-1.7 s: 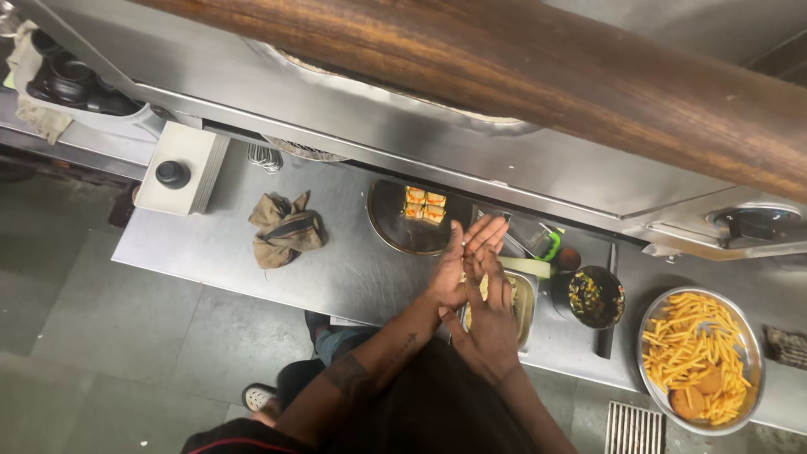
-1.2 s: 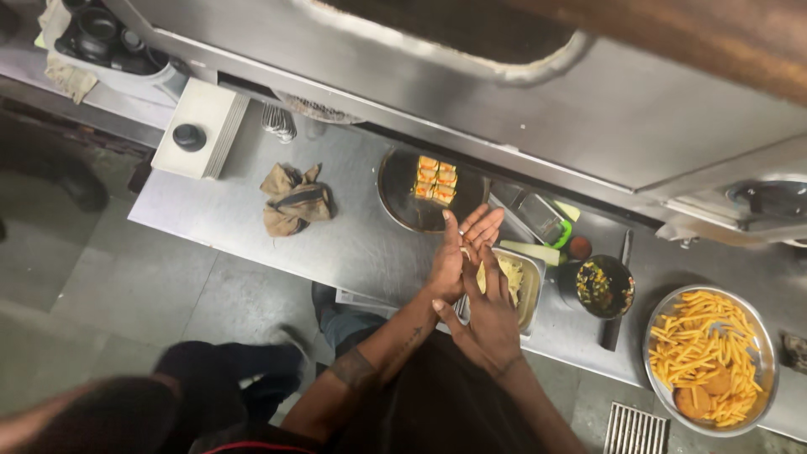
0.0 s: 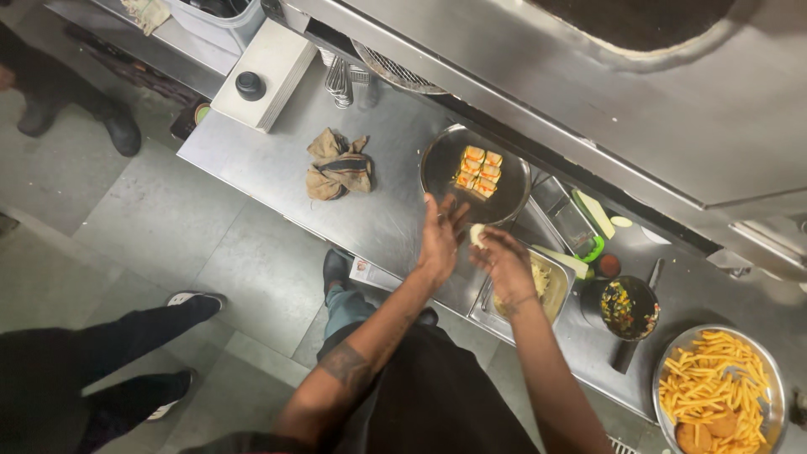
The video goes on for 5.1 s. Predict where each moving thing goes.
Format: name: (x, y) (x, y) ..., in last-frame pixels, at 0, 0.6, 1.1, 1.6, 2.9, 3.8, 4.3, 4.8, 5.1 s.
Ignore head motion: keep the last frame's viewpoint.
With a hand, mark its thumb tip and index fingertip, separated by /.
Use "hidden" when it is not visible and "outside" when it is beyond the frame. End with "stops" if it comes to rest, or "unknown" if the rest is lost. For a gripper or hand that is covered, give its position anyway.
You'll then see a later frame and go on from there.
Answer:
metal sauce spoon: hidden hidden hidden (479, 122) (509, 156) (518, 163) (507, 165) (503, 162) (496, 163)
pressed cheese lump: (477, 235) (497, 152) (458, 274) (386, 323) (394, 301) hidden hidden (402, 310) (405, 309)
left hand: (426, 201)/(453, 194) (336, 257)/(372, 246) (462, 244)/(476, 257) (376, 298)/(397, 300) (390, 279)/(402, 283) (416, 268)/(423, 278) (407, 282)/(416, 290) stops
right hand: (485, 240)/(485, 231) (502, 157)/(500, 156) (493, 284)/(495, 267) (491, 125)/(490, 118) (565, 149)/(551, 146) (566, 162)/(567, 155) (529, 171)/(536, 156) (548, 161)/(546, 151) (525, 166)/(529, 161)

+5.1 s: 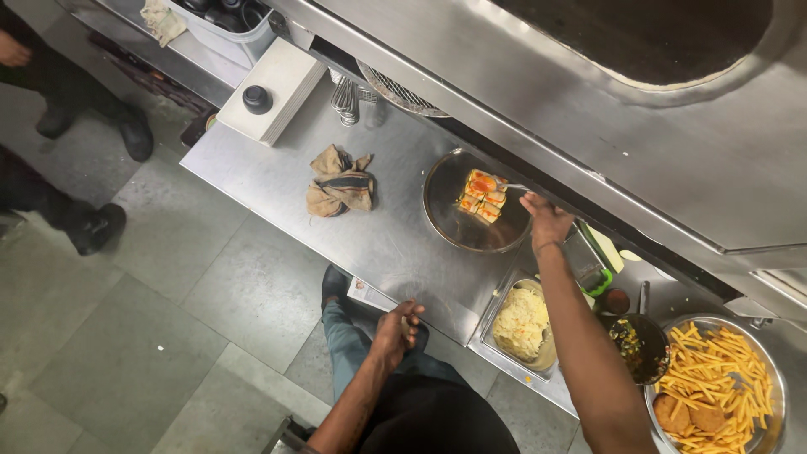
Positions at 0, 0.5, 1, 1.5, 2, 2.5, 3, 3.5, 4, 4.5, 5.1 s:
metal sauce spoon: (508, 185) (525, 193) (518, 193) (507, 179) (475, 141) (511, 172) (526, 206) (524, 205) (529, 194) hidden hidden
pressed cheese lump: (405, 324) (405, 323) (407, 322) (404, 322) (399, 327) (392, 319) (407, 327) (408, 328) (402, 323) (403, 327) (381, 324)
left hand: (411, 300)/(420, 310) (412, 300)/(421, 309) (413, 299)/(422, 309) (407, 298)/(417, 307) (396, 301)/(407, 307) (395, 295)/(405, 300) (412, 303)/(422, 312) (412, 304)/(421, 314) (406, 302)/(415, 311) (405, 300)/(416, 309) (378, 296)/(391, 303)
right hand: (537, 191)/(541, 187) (559, 203)/(564, 196) (548, 200)/(544, 200) (540, 187)/(539, 184) (513, 118)/(508, 115) (562, 177)/(552, 171) (559, 210)/(555, 208) (558, 211)/(555, 206) (557, 203)/(552, 202) (551, 172)/(544, 165) (439, 250)/(442, 246)

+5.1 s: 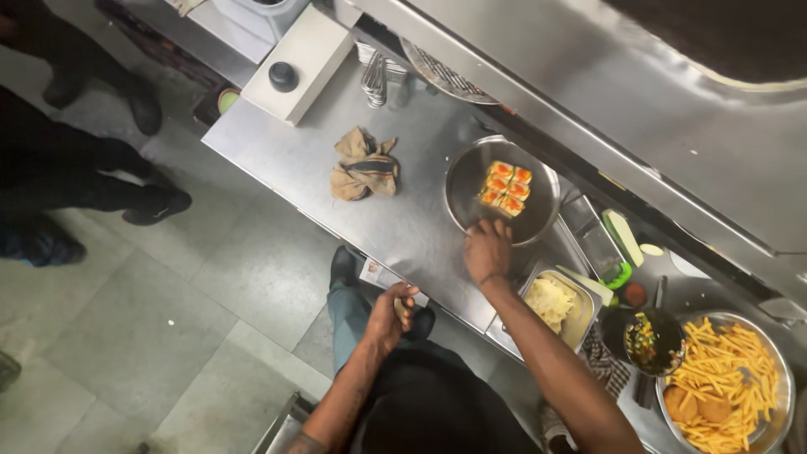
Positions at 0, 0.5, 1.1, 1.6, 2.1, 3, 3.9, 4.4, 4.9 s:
round steel tray: (502, 192) (468, 214) (464, 216) (464, 216) (463, 215) (477, 231) stops
pressed cheese lump: (400, 306) (394, 253) (438, 236) (488, 207) (489, 205) (501, 222) stops
left hand: (403, 281)/(415, 289) (388, 217)/(414, 236) (402, 197)/(431, 213) (392, 229)/(397, 239) (412, 227)/(402, 223) (480, 291)/(474, 282) (579, 285)/(595, 306) (593, 284)/(630, 318) (597, 283)/(633, 315)
right hand: (466, 237)/(469, 232) (419, 255)/(422, 249) (435, 244)/(439, 235) (491, 205)/(494, 197) (498, 208)/(509, 190) (550, 303)/(559, 297) (585, 346)/(583, 327) (602, 336)/(606, 325) (599, 346)/(611, 330)

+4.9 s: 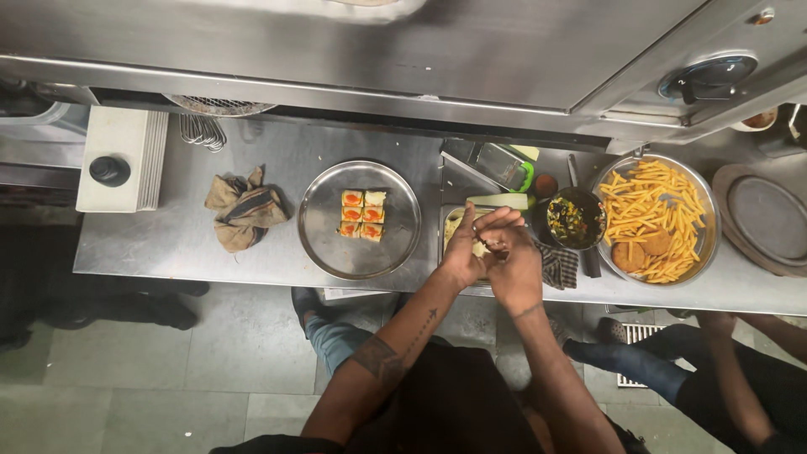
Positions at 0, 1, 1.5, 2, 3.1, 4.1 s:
pressed cheese lump: (479, 248) hidden hidden hidden hidden (362, 202)
left hand: (464, 202)/(507, 210) (464, 201)/(509, 197) (458, 207)/(501, 197) (447, 202)/(497, 192) (492, 207)/(463, 191) (291, 315)/(324, 298)
right hand: (485, 256)/(484, 236) (467, 268)/(486, 232) (455, 273)/(483, 232) (460, 276)/(480, 233) (494, 250)/(485, 238) (362, 206)/(362, 194)

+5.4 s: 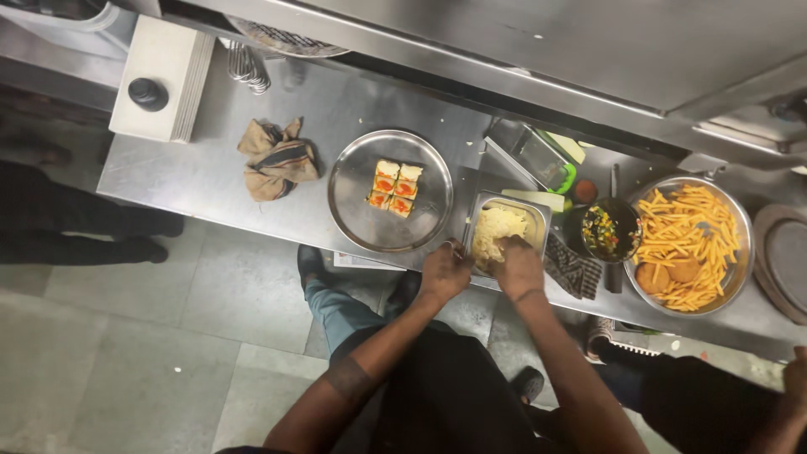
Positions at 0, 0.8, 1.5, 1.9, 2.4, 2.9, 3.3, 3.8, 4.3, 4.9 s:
pressed cheese lump: hidden (499, 249) (521, 256) (519, 249) (522, 246) (528, 244) (532, 242) (459, 210) (410, 195) (408, 193)
left hand: (469, 257)/(461, 254) (497, 264)/(500, 241) (512, 204)/(559, 222) (509, 200)/(548, 204) (515, 198)/(549, 193) (529, 205)/(552, 190) (524, 201)/(540, 182) (391, 235)/(408, 227) (342, 254)/(366, 246) (454, 258)/(447, 259)
right hand: (488, 260)/(495, 242) (510, 257)/(510, 250) (523, 259)/(524, 244) (541, 271)/(535, 235) (520, 275)/(548, 233) (497, 274)/(536, 233) (536, 253)/(534, 240) (455, 220)/(459, 202) (410, 202)/(410, 188) (499, 237)/(497, 226)

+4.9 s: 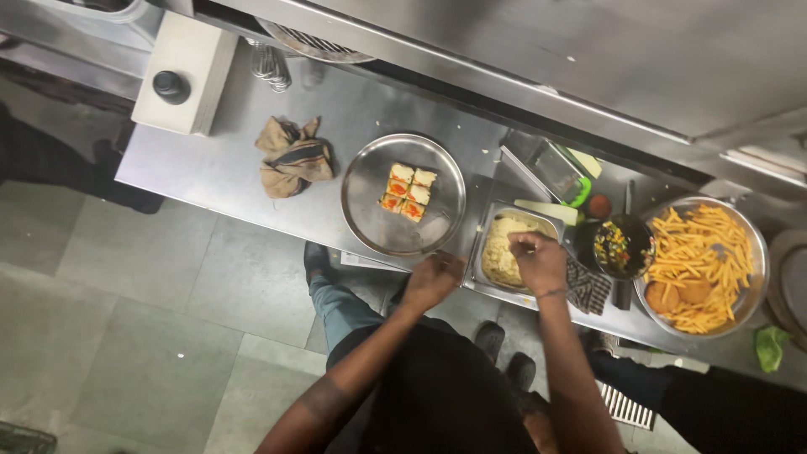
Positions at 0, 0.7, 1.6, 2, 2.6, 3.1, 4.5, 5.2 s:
pressed cheese lump: hidden (528, 261) (539, 260) (520, 252) (523, 250) (525, 251) (510, 243) (417, 194)
left hand: (463, 262)/(456, 263) (498, 222)/(521, 227) (547, 217)/(564, 227) (527, 210)/(550, 215) (538, 214)/(557, 209) (512, 204)/(560, 216) (491, 195)/(545, 195) (322, 217)/(343, 207)
right hand: (511, 245)/(510, 233) (545, 264)/(535, 252) (535, 259)/(539, 248) (548, 260)/(555, 255) (524, 255)/(530, 237) (529, 258)/(535, 240) (501, 275)/(529, 237) (416, 200)/(418, 184)

